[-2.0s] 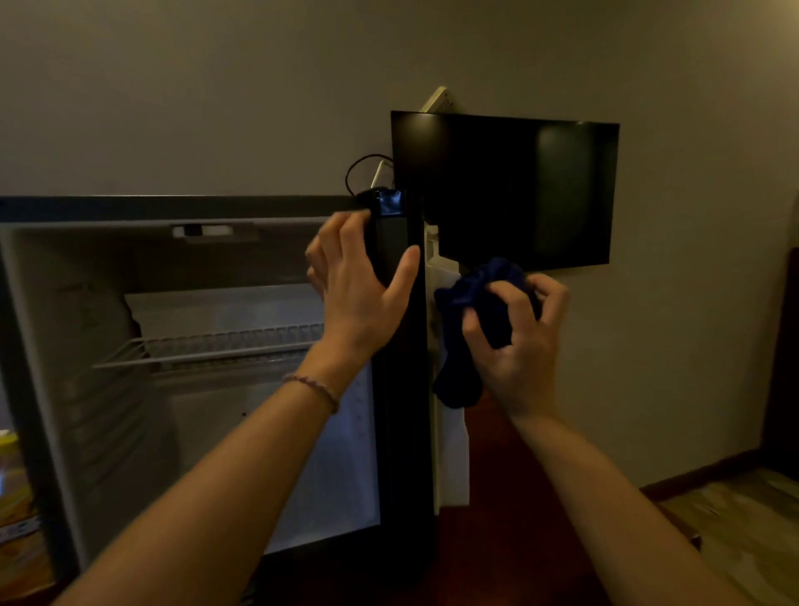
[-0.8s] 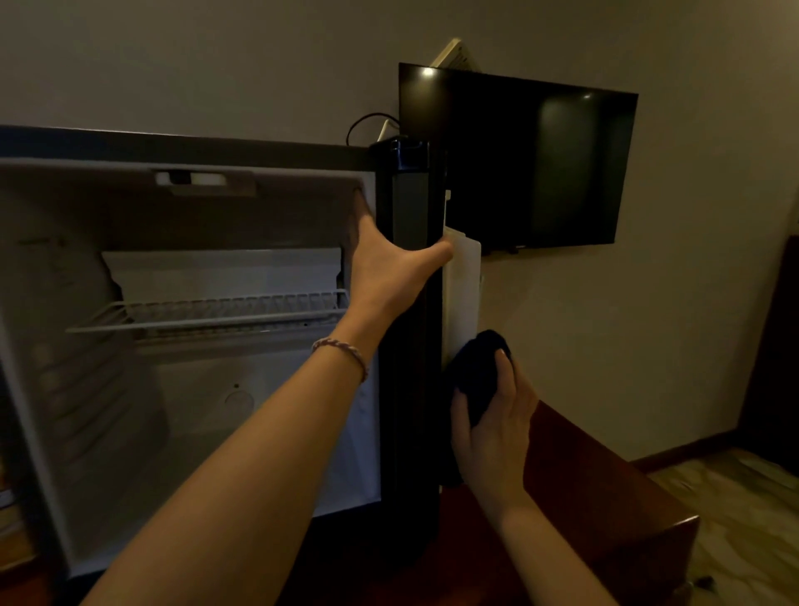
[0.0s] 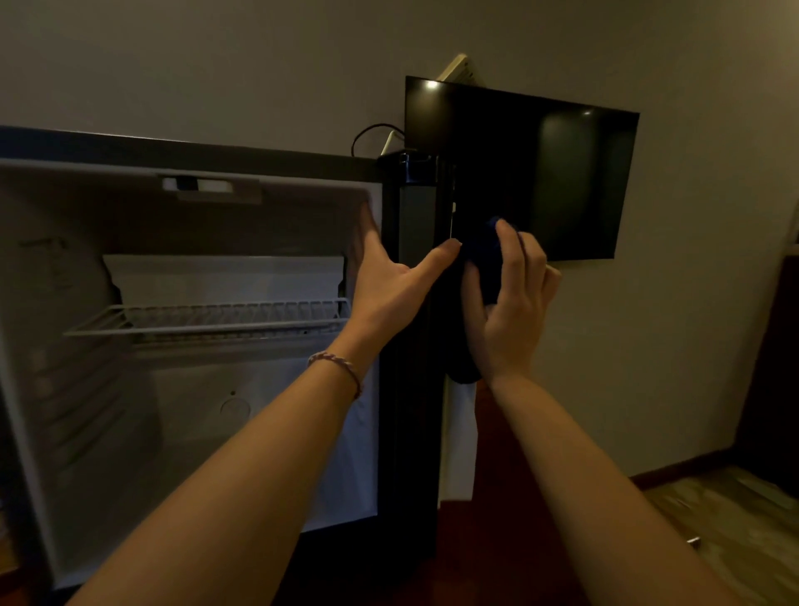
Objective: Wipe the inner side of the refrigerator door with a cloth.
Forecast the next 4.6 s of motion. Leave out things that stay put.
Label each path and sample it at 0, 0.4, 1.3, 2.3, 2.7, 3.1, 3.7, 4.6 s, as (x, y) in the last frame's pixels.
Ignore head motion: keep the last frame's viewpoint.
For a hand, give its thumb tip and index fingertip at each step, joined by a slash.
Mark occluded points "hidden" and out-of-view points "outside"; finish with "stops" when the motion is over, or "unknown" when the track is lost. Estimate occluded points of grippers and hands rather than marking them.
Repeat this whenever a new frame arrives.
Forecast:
dark blue cloth: (482, 285) (476, 381) (482, 338) (479, 455) (477, 431) (486, 303) (477, 393) (495, 401)
mini fridge door with blue shelves: (427, 340) (429, 340) (428, 339) (430, 335) (428, 338) (429, 339) (428, 338) (445, 351)
left hand: (457, 245)/(366, 198) (450, 247)/(364, 203) (453, 258)/(367, 206) (454, 262)/(367, 209) (450, 261)/(367, 208) (452, 260)/(366, 207) (447, 265)/(371, 217) (448, 288)/(403, 255)
right hand: (470, 263)/(501, 227) (464, 374)/(485, 349) (465, 323)/(498, 295) (465, 457)/(487, 429) (465, 426)/(489, 396) (474, 281)/(501, 256) (467, 382)/(491, 355) (489, 389)/(512, 350)

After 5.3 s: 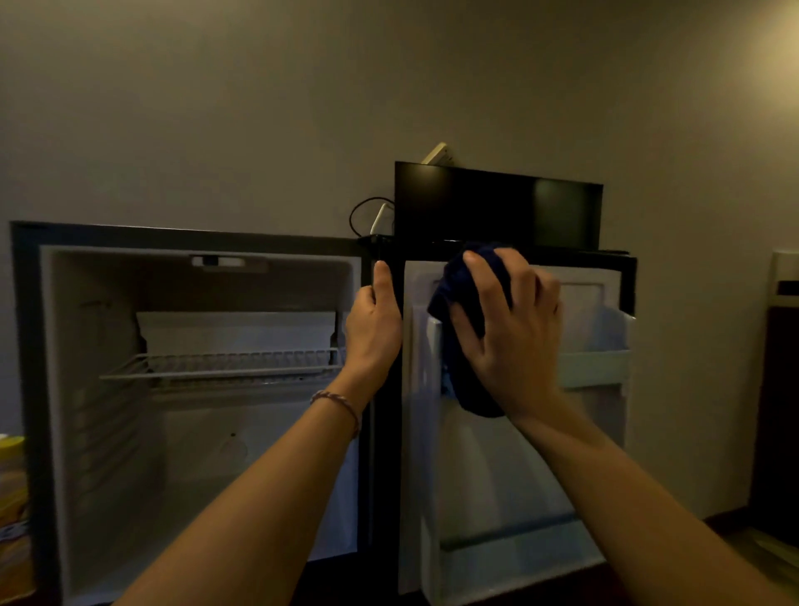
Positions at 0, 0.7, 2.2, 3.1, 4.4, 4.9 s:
dark blue cloth: (467, 319) (435, 301) (464, 315) (606, 306) (581, 308) (448, 324)
mini fridge door with blue shelves: (514, 419) (541, 443) (539, 439) (535, 436) (527, 432) (531, 430)
left hand: (379, 265)/(398, 294) (387, 253)/(407, 305) (388, 258)/(399, 302) (389, 260)/(397, 306) stops
right hand: (459, 297)/(478, 253) (407, 277)/(415, 258) (435, 268)/(441, 250) (602, 255)/(622, 243) (572, 251)/(587, 240) (416, 268)/(419, 244)

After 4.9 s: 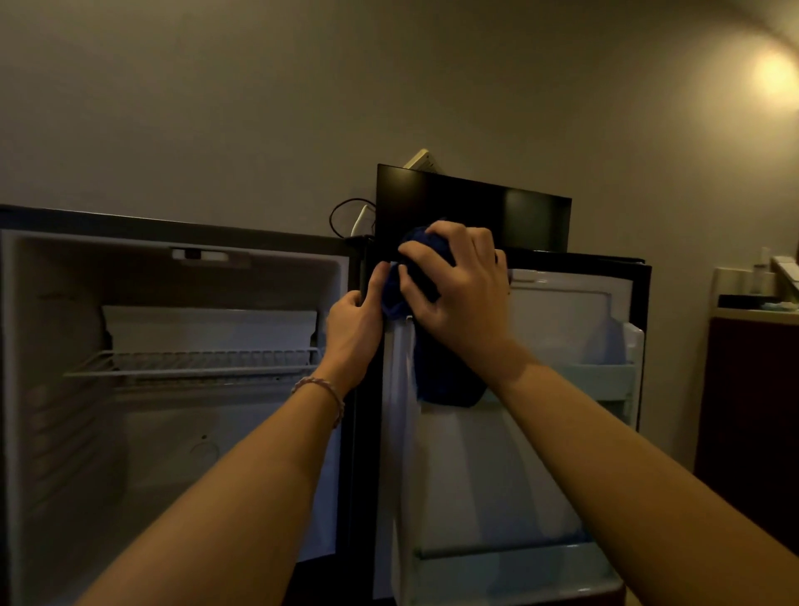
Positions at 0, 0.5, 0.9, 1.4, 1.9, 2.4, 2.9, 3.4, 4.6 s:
dark blue cloth: (437, 325) (564, 322) (453, 335) (435, 319) (481, 315) (454, 311) (461, 314) (534, 319) (519, 316)
right hand: (408, 269)/(410, 246) (570, 275)/(581, 263) (441, 298)/(449, 271) (411, 359)/(416, 304) (476, 313)/(485, 301) (438, 316)/(453, 292) (454, 318)/(457, 300) (534, 302)/(541, 288) (510, 302)/(519, 288)

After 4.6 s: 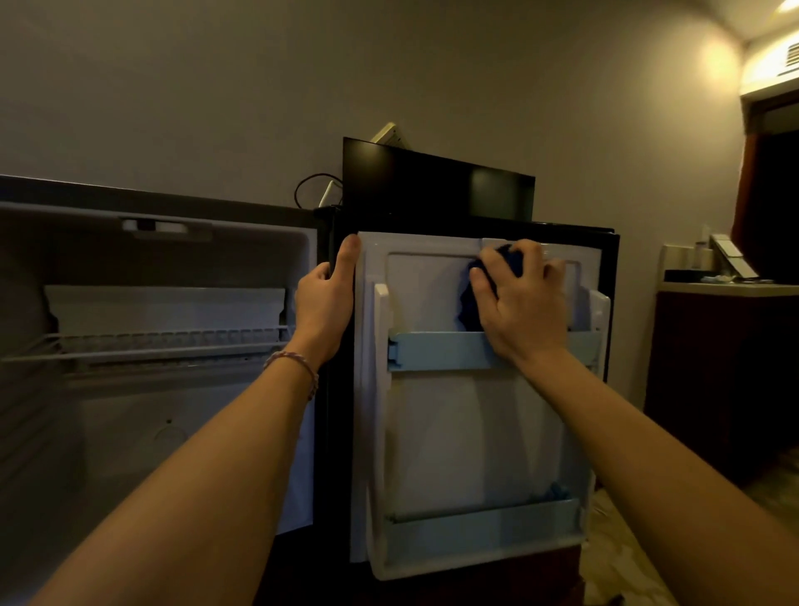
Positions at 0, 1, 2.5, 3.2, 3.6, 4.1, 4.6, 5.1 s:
dark blue cloth: (487, 285) (519, 298) (448, 300) (410, 312) (414, 318) (489, 309) (421, 318) (496, 317)
right hand: (478, 270)/(486, 258) (540, 260)/(548, 271) (442, 264)/(451, 253) (388, 330)/(386, 287) (390, 337)/(391, 294) (489, 326)/(489, 277) (388, 338)/(386, 309) (499, 330)/(490, 305)

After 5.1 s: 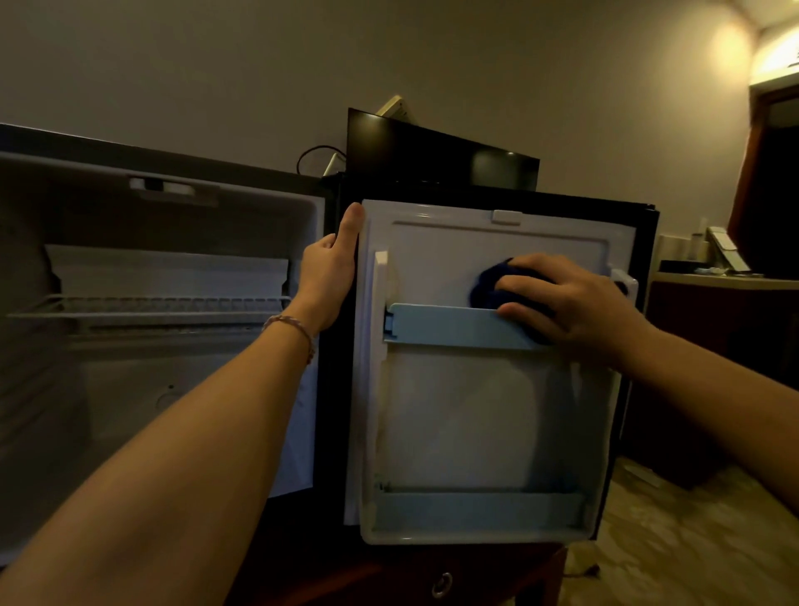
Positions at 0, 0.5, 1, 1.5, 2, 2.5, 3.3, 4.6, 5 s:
dark blue cloth: (502, 290) (424, 284) (477, 285) (472, 285) (452, 281) (490, 286) (518, 281) (624, 294) (615, 394)
left hand: (361, 205)/(363, 247) (361, 208)/(367, 255) (362, 206)/(361, 250) (361, 206)/(362, 247) (360, 210)/(356, 260) (358, 218)/(360, 260) (378, 222)/(353, 217) (577, 305)/(526, 322) (569, 305)/(526, 328)
right hand: (504, 302)/(496, 279) (394, 296)/(401, 276) (479, 287)/(477, 267) (452, 298)/(449, 268) (449, 279)/(450, 269) (470, 297)/(465, 272) (516, 276)/(514, 268) (609, 280)/(618, 263) (609, 377)/(603, 364)

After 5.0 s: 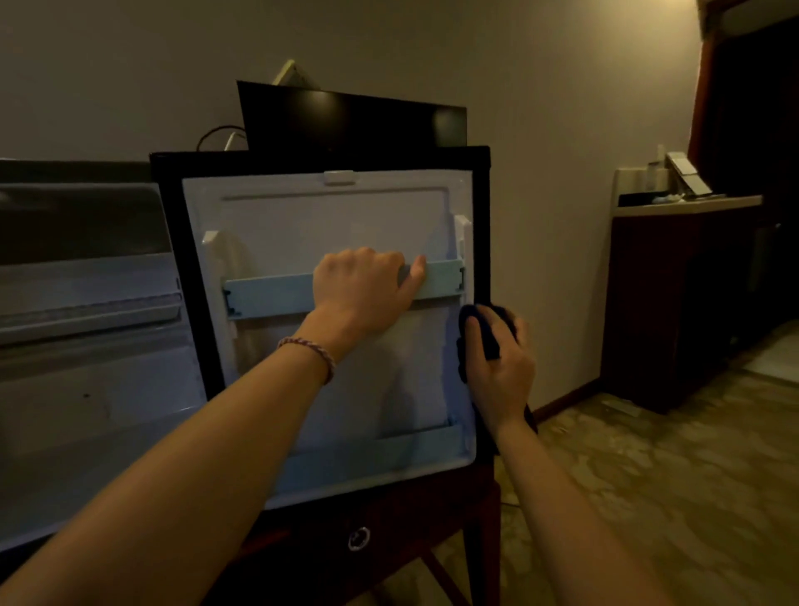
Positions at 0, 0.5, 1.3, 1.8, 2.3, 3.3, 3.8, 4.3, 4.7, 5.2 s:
dark blue cloth: (484, 337) (492, 298) (489, 401) (490, 296) (486, 385) (487, 328) (485, 400) (309, 372) (265, 375) (272, 415)
mini fridge door with blue shelves: (343, 335) (345, 334) (340, 334) (341, 335) (340, 329) (342, 328) (353, 322) (350, 323) (356, 318) (359, 317)
left hand: (417, 256)/(380, 286) (417, 259)/(380, 286) (417, 257)/(380, 285) (413, 259)/(376, 288) (415, 257)/(379, 288) (414, 260)/(380, 286) (314, 285)/(277, 234) (243, 275)/(155, 235) (241, 290)/(218, 278) (240, 291)/(214, 276)
right hand: (474, 322)/(476, 309) (487, 275)/(491, 265) (481, 380)/(482, 366) (489, 267)/(492, 258) (482, 364)/(483, 351) (486, 306)/(487, 300) (477, 380)/(484, 375) (284, 339)/(300, 326) (228, 344)/(254, 324) (231, 423)/(260, 378)

